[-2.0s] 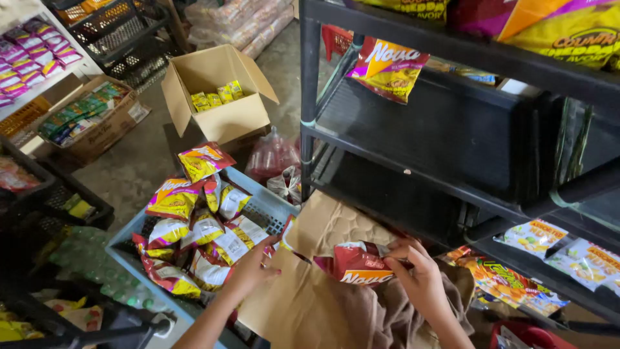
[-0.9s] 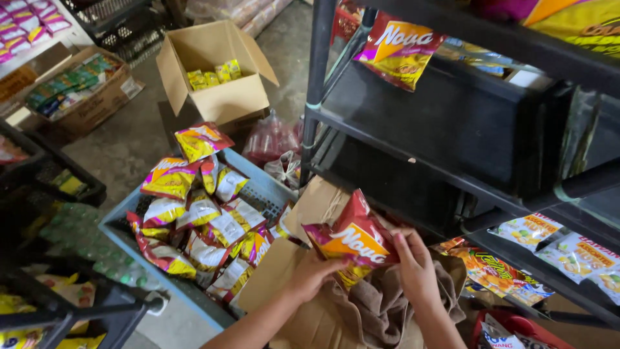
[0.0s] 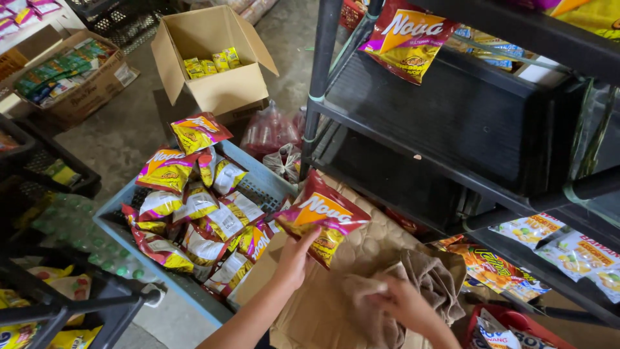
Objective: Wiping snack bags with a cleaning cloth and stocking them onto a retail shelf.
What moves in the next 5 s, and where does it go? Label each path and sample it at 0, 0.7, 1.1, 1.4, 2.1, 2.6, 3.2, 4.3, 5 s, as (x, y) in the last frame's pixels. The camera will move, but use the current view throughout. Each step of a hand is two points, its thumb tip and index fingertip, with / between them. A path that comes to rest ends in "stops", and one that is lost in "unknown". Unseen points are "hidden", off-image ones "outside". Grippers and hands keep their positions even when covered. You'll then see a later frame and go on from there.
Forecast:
red and yellow Nova snack bag: (322, 219) (343, 251) (351, 258) (341, 259) (343, 255) (346, 257) (352, 258) (344, 253) (347, 254)
brown cleaning cloth: (407, 293) (424, 270) (426, 275) (423, 271) (421, 271) (422, 277) (429, 276) (424, 272) (423, 273)
left hand: (318, 232)/(321, 222) (350, 264)/(350, 246) (354, 266)/(352, 247) (348, 267)/(345, 245) (351, 265)/(346, 241) (353, 267)/(347, 254) (354, 265)/(346, 248) (360, 266)/(345, 251) (361, 263)/(333, 244)
right hand: (378, 306)/(371, 292) (346, 245)/(353, 239) (377, 233)/(377, 225) (352, 243)/(352, 236) (369, 231)/(366, 230) (364, 225)/(366, 230) (373, 229)/(376, 226) (351, 232)/(357, 227) (366, 228)/(368, 227)

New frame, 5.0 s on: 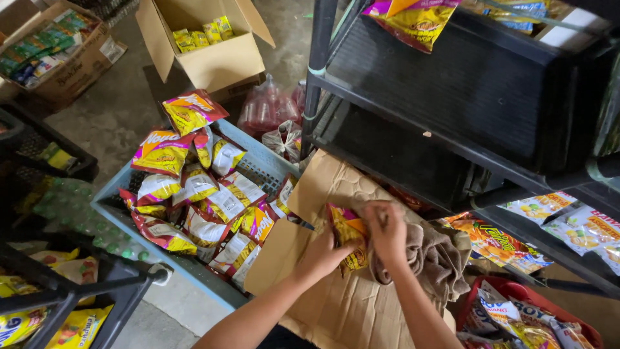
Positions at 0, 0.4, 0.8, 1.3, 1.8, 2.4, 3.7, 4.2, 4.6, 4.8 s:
red and yellow Nova snack bag: (349, 234) (348, 236) (355, 237) (350, 234) (356, 234) (360, 234) (368, 232) (358, 238) (345, 243) (349, 258)
brown cleaning cloth: (428, 252) (430, 256) (433, 254) (431, 254) (432, 253) (439, 251) (448, 254) (461, 253) (457, 252) (455, 252)
left hand: (364, 243)/(333, 224) (364, 243)/(343, 229) (367, 244)/(340, 226) (363, 244)/(338, 225) (369, 242)/(344, 223) (376, 239)/(349, 220) (363, 245)/(359, 227) (350, 230)/(351, 226) (343, 231)/(343, 228) (360, 252)/(350, 241)
right hand: (367, 207)/(369, 205) (360, 210)/(365, 206) (376, 207)/(380, 204) (360, 208)/(365, 205) (377, 206)/(382, 205) (400, 202)/(402, 212) (401, 200)/(403, 200) (410, 214)/(410, 214) (399, 221)/(401, 215) (384, 222)/(387, 218)

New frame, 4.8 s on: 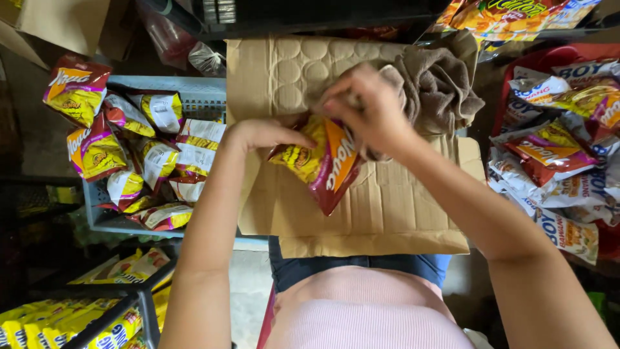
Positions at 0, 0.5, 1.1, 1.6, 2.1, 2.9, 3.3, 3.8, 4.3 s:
red and yellow Nova snack bag: (321, 158) (326, 151) (334, 150) (333, 162) (339, 145) (340, 155) (343, 149) (336, 164) (341, 151)
left hand: (323, 149)/(317, 135) (288, 120)/(288, 124) (295, 133)/(298, 134) (289, 137)/(295, 133) (294, 133)/(299, 133) (296, 137)/(299, 133) (297, 138)/(301, 134) (292, 138)/(295, 137) (300, 136)/(299, 132)
right hand: (327, 103)/(328, 96) (318, 112)/(331, 106) (319, 103)/(327, 97) (304, 131)/(311, 121) (323, 92)/(333, 83) (311, 122)/(315, 110) (327, 103)/(331, 92) (298, 141)/(307, 127) (327, 98)/(330, 90)

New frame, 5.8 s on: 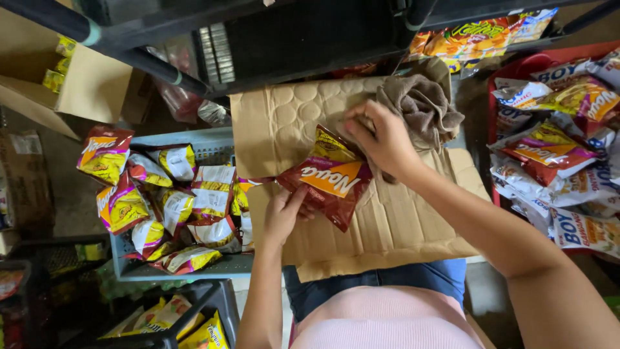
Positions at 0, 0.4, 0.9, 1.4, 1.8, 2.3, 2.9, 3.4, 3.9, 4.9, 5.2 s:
red and yellow Nova snack bag: (327, 176) (328, 185) (327, 182) (331, 174) (318, 135) (318, 177) (318, 168) (322, 174) (319, 177) (314, 170) (313, 166)
brown cleaning cloth: (415, 111) (407, 107) (404, 107) (416, 116) (402, 114) (401, 108) (395, 110) (404, 106) (398, 108) (402, 106) (405, 103)
left hand: (304, 189)/(306, 196) (310, 185)/(311, 195) (307, 184)/(310, 195) (304, 184)/(302, 183) (298, 172)/(295, 177) (324, 202)/(320, 208) (306, 188)/(311, 198) (306, 188)/(311, 201) (304, 190)/(311, 200) (299, 187)/(306, 188) (297, 187)/(305, 192)
right hand: (348, 123)/(349, 117) (304, 160)/(302, 155) (304, 154)/(298, 147) (338, 118)/(338, 116) (391, 76)/(391, 73) (296, 163)/(297, 152) (287, 185)/(294, 173) (301, 138)/(307, 127) (292, 164)/(292, 153) (297, 156)/(312, 147) (306, 136)/(311, 129)

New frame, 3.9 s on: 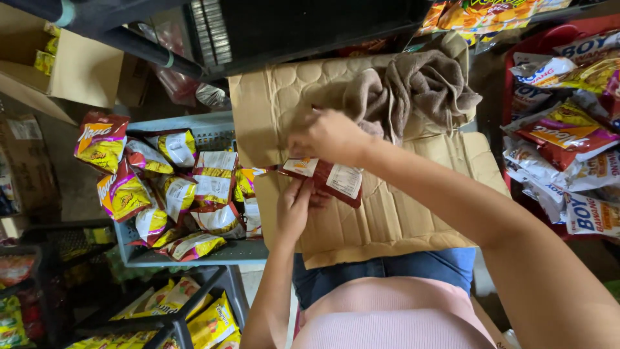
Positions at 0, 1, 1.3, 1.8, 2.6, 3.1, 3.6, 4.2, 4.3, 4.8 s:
red and yellow Nova snack bag: (325, 167) (319, 159) (319, 155) (317, 153) (303, 149) (301, 145) (302, 149) (305, 147) (299, 146) (297, 149)
left hand: (310, 180)/(316, 190) (305, 176)/(311, 178) (302, 176)/(310, 182) (307, 176)/(313, 195) (317, 183)/(319, 170) (315, 181)/(324, 180) (316, 182)/(318, 171) (315, 183)/(314, 169) (314, 182)/(317, 175) (313, 184)/(307, 168)
right hand: (297, 154)/(297, 142) (304, 145)/(319, 135) (313, 124)/(317, 116) (318, 113)/(320, 107) (306, 133)/(324, 129) (303, 148)/(316, 150) (302, 129)/(306, 121) (320, 106)/(324, 99) (318, 125)/(320, 126) (313, 125)/(331, 122)

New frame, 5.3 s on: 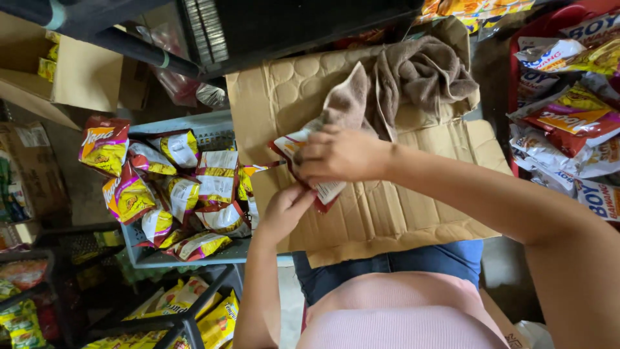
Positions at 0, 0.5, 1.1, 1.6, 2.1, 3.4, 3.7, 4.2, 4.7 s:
red and yellow Nova snack bag: (310, 167) (310, 166) (295, 141) (321, 164) (321, 163) (345, 178) (339, 187) (355, 184) (314, 155)
brown cleaning cloth: (397, 89) (394, 86) (398, 83) (412, 74) (416, 72) (415, 80) (403, 91) (411, 82) (414, 80)
left hand: (313, 194)/(311, 202) (313, 186)/(316, 189) (301, 178)/(309, 184) (341, 214)/(345, 214) (293, 121)/(288, 121) (300, 155)/(291, 147) (293, 156)/(288, 138) (300, 157)/(291, 138) (349, 202)/(361, 187)
right hand: (306, 186)/(308, 170) (287, 172)/(294, 158) (289, 172)/(302, 160) (316, 118)/(321, 109) (309, 125)/(312, 115) (342, 113)/(344, 102) (304, 154)/(308, 150) (345, 139)/(346, 132) (368, 90)/(365, 78)

